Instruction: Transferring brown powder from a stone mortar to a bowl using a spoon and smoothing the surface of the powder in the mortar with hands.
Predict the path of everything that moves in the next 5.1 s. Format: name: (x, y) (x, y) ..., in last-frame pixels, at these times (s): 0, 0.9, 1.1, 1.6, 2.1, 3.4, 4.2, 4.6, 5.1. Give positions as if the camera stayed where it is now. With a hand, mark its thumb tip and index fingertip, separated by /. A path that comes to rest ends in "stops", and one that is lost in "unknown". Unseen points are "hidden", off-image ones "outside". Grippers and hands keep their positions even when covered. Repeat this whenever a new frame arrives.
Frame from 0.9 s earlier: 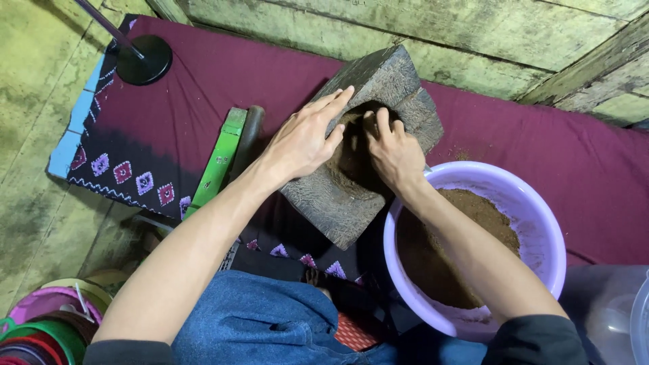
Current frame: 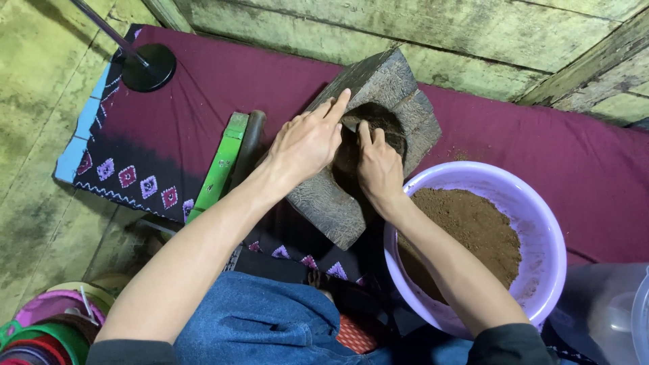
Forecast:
small metal spoon: (357, 129) (345, 144) (347, 140) (351, 127) hidden hidden hidden (341, 152) (364, 143)
left hand: (336, 128)/(347, 93) (342, 126)/(344, 89) (341, 125)/(343, 92) (340, 124)/(343, 94) (339, 124)/(343, 96) (338, 124)/(344, 98) (337, 127)/(340, 102) stops
right hand: (365, 145)/(365, 124) (346, 151)/(346, 137) (348, 172)/(345, 166) (353, 128)/(353, 121) (341, 177)/(342, 177) (356, 171)/(357, 164) (350, 181)/(348, 175) (332, 148)/(334, 136) (357, 150)/(358, 136)

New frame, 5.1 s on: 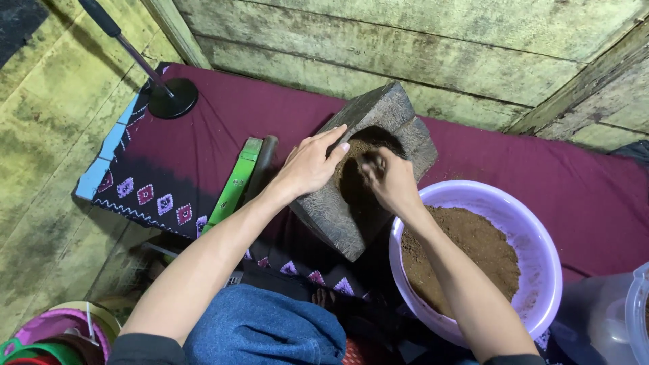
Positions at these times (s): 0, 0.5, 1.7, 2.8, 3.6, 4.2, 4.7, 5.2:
small metal spoon: (369, 162) hidden hidden (351, 154) (366, 144) (362, 155) (358, 165) (360, 167)
right hand: (363, 168)/(364, 156) (366, 200)/(366, 195) (356, 167)/(358, 157) (348, 168)/(351, 157) (364, 151)/(367, 146) (374, 200)/(366, 189) (349, 166)/(352, 161) (370, 183)/(368, 177)

